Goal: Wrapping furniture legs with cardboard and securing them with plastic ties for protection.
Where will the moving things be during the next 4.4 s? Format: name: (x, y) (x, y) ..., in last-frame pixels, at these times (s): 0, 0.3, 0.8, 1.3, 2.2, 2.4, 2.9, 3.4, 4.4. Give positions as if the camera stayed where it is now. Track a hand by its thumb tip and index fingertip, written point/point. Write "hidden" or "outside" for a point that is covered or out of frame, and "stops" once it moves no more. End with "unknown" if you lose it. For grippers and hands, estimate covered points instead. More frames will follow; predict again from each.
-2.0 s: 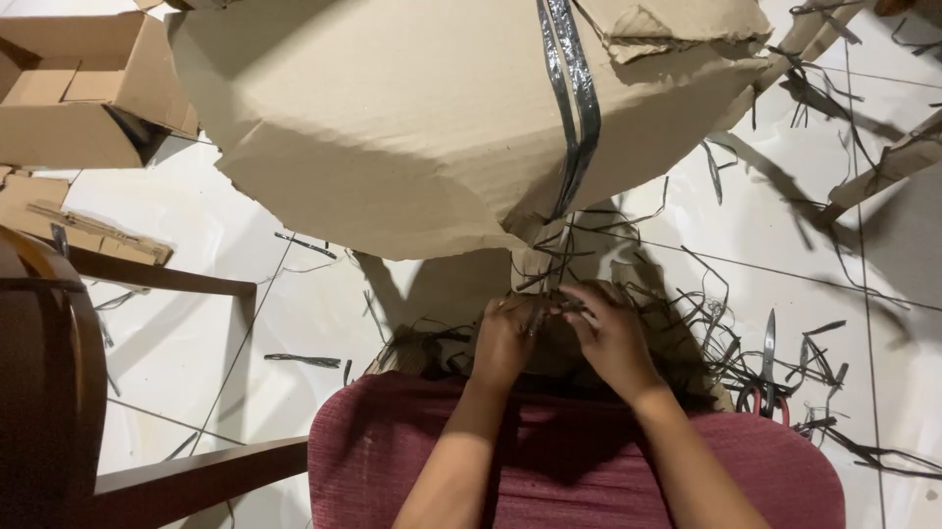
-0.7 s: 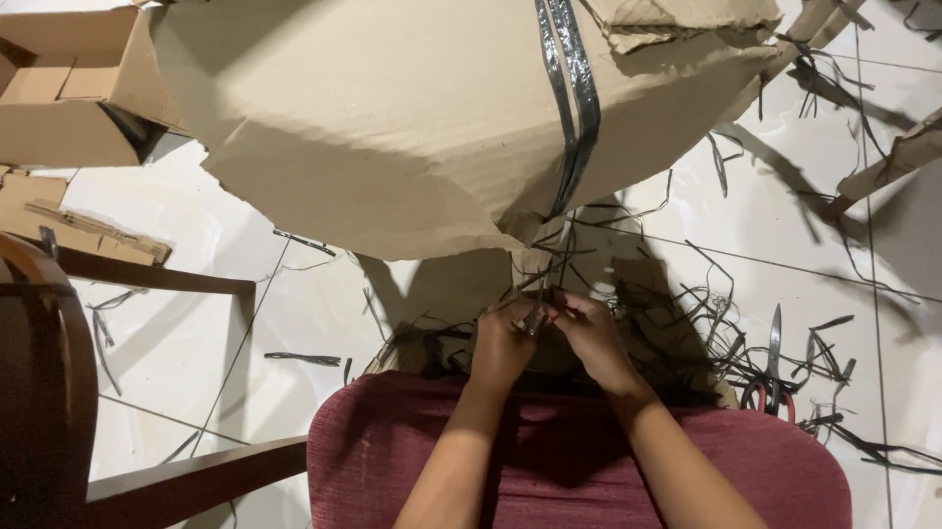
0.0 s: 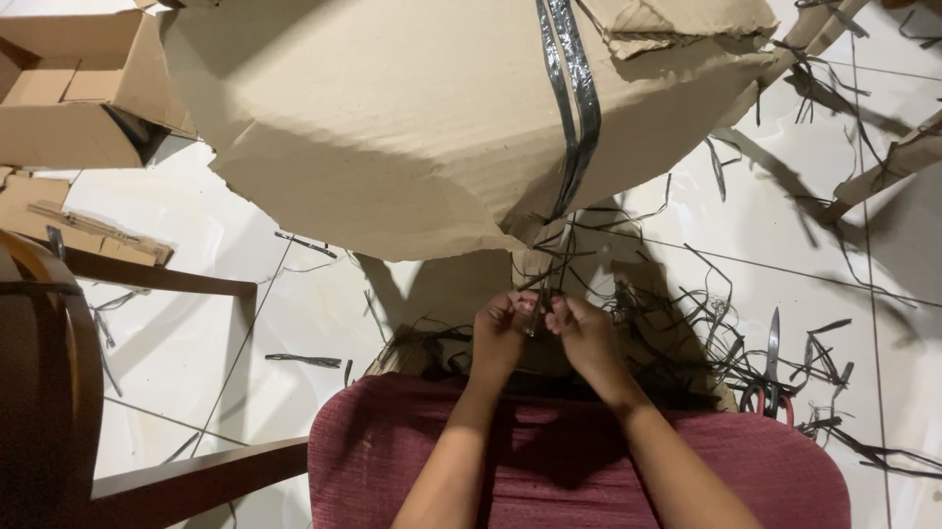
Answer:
left hand: (531, 302)/(540, 301) (510, 296)/(512, 294) (527, 309)/(529, 312) (549, 297)/(545, 298) (545, 297)/(541, 297) (541, 299)/(542, 297) (553, 305)/(545, 301) (537, 298)/(541, 297) (543, 300)/(540, 298)
right hand: (557, 299)/(549, 320) (579, 302)/(565, 293) (557, 277)/(564, 287) (577, 289)/(571, 298) (566, 295)/(562, 302) (560, 304)/(553, 299) (552, 299)/(555, 296) (560, 302)/(555, 293) (563, 296)/(563, 281)

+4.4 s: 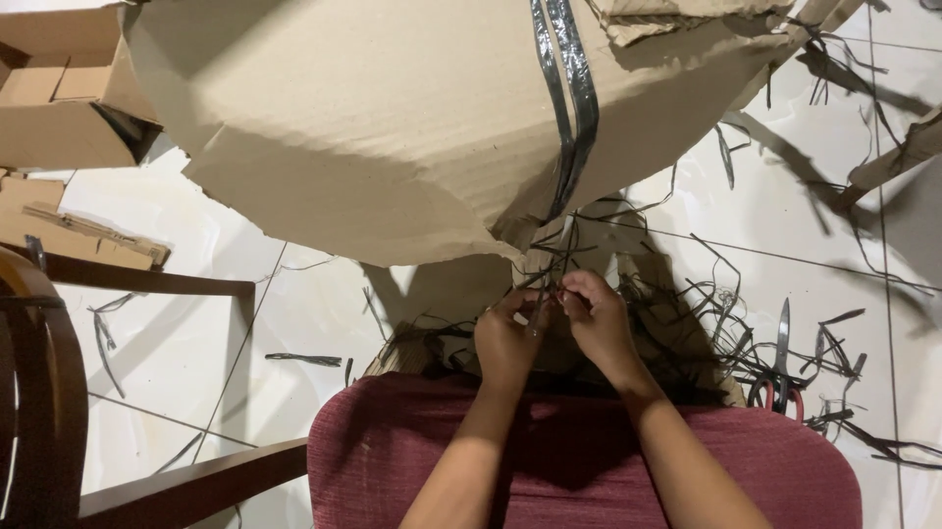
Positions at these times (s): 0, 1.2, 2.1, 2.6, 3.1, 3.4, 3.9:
black plastic tie strip: (542, 307) (540, 310) (615, 309) (591, 351) (582, 333) (604, 313) hidden
left hand: (546, 299)/(542, 297) (549, 307)/(542, 302) (533, 351)/(521, 335) (569, 439)/(560, 436) (556, 436)/(549, 436) (559, 441)/(552, 437) (563, 452)/(557, 432)
right hand: (567, 293)/(566, 277) (558, 298)/(559, 283) (633, 289)/(632, 275) (600, 352)/(591, 338) (620, 321)/(626, 316) (662, 288)/(668, 301) (581, 382)/(566, 371)

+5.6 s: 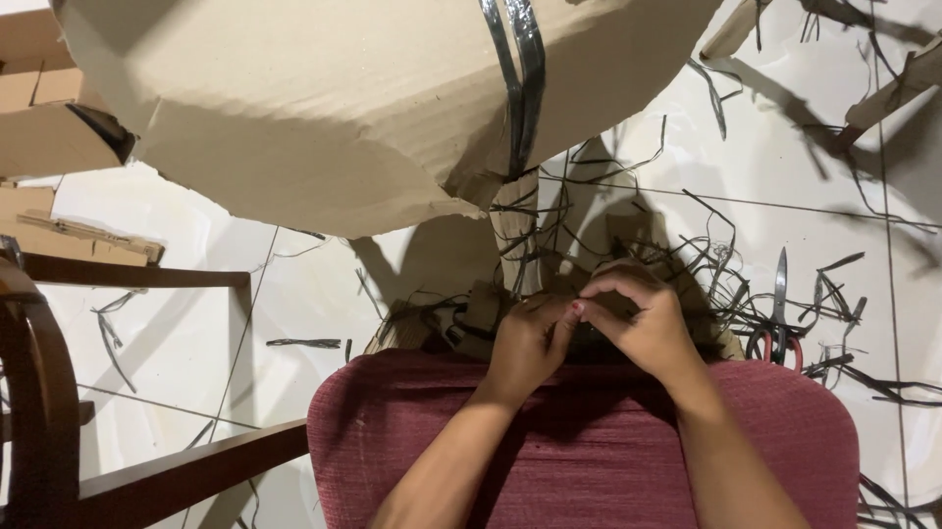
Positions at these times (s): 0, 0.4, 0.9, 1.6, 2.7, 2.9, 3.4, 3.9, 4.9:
black plastic tie strip: (574, 306) (578, 303) (579, 307) (579, 308) (581, 317) (582, 319) (589, 323) (583, 330) (576, 315)
left hand: (578, 307)/(584, 305) (581, 304)/(579, 289) (577, 305)/(571, 295) (578, 306)/(581, 300) (586, 319)/(578, 305) (589, 323)/(582, 300) (588, 331)/(594, 315) (580, 330)/(583, 321) (579, 322)/(565, 305)
right hand: (578, 305)/(581, 295) (583, 303)/(585, 297) (586, 309)/(583, 301) (588, 311)/(586, 300) (583, 315)/(586, 310) (583, 318)/(586, 313) (582, 320)/(584, 312) (585, 326)/(587, 322) (583, 319)/(584, 312)

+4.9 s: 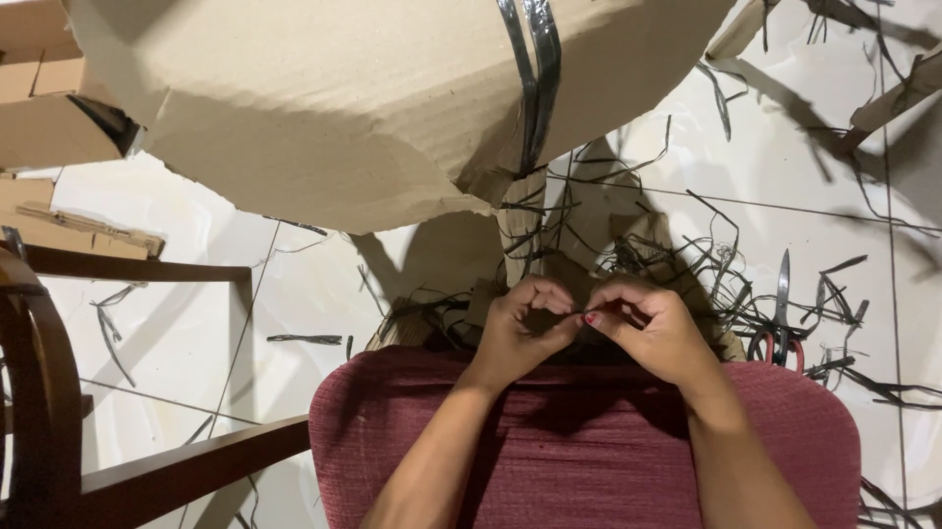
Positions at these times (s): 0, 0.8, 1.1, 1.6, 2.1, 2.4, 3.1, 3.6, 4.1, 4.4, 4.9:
red-handled scissors: (780, 325) (780, 325) (780, 325) (780, 325) (780, 325) (780, 325) (780, 325) (780, 325) (780, 325) (791, 327) (906, 515)
black plastic tie strip: (580, 313) (527, 283) (603, 312) (555, 329) (545, 337) (571, 295) (595, 336) (663, 422) (727, 432) (741, 419) (738, 424)
left hand: (583, 319)/(569, 303) (514, 267)/(512, 274) (592, 330)/(582, 301) (532, 288)/(560, 294) (502, 271)/(519, 302) (533, 291)/(553, 298) (588, 348)/(593, 352) (632, 376)/(649, 387) (757, 431)/(767, 448) (777, 417)/(799, 431) (809, 441)/(842, 453)
right hand: (587, 317)/(588, 310) (595, 357)/(590, 325) (643, 297)/(635, 300) (589, 359)/(590, 355) (573, 351)/(574, 325) (616, 292)/(610, 302) (643, 286)/(644, 274) (683, 452)/(686, 427) (811, 364)/(803, 360) (777, 351)/(798, 368) (880, 491)/(885, 512)

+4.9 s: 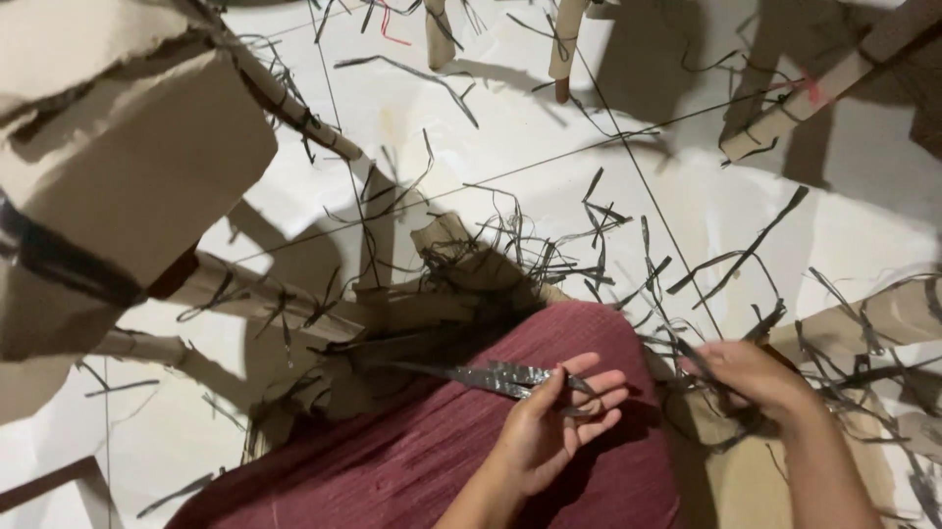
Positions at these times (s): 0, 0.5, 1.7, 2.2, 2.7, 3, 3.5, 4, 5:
red-handled scissors: (706, 370) (651, 400) (577, 463) (612, 414) (623, 519) (566, 492) (563, 478) (563, 477) (557, 486)
black plastic tie strip: (512, 381) (541, 416) (488, 415) (472, 417) (460, 411) (475, 415) (496, 430) (494, 428) (485, 439)
left hand: (561, 366)/(597, 360) (613, 424)/(638, 421) (500, 407)/(519, 408) (466, 416)/(481, 412) (433, 415)/(441, 405) (460, 423)/(469, 411) (488, 433)/(488, 401) (514, 418)/(514, 416) (523, 427)/(524, 434)
right hand: (678, 362)/(690, 378) (607, 448)/(617, 434) (597, 461)/(581, 412) (654, 413)/(635, 403) outside outside outside outside outside

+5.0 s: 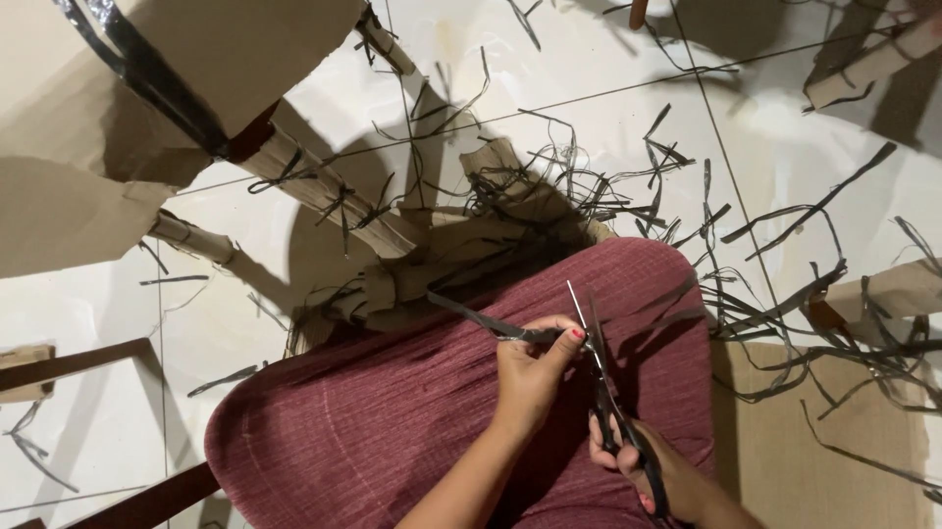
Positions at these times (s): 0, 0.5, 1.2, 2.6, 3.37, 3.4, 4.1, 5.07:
red-handled scissors: (606, 389) (610, 395) (605, 400) (712, 313) (701, 276) (702, 274) hidden hidden
black plastic tie strip: (542, 336) (543, 335) (527, 333) (451, 313) hidden hidden hidden hidden
short black plastic tie piece: hidden hidden (634, 303) (634, 303) (672, 303) (672, 301) (438, 272) (404, 244)
left hand: (582, 329)/(581, 335) (583, 329)/(583, 344) (578, 331)/(577, 340) (464, 315)/(465, 305) (657, 319)/(654, 316) (654, 319)/(651, 317) (363, 297)/(371, 291) (402, 245)/(401, 246)
right hand: (638, 452)/(601, 457) (625, 446)/(598, 456) (613, 452)/(602, 462) (682, 352)/(685, 333) (714, 296)/(719, 288) (718, 292)/(723, 281) (511, 263)/(494, 252) (399, 236)/(397, 241)

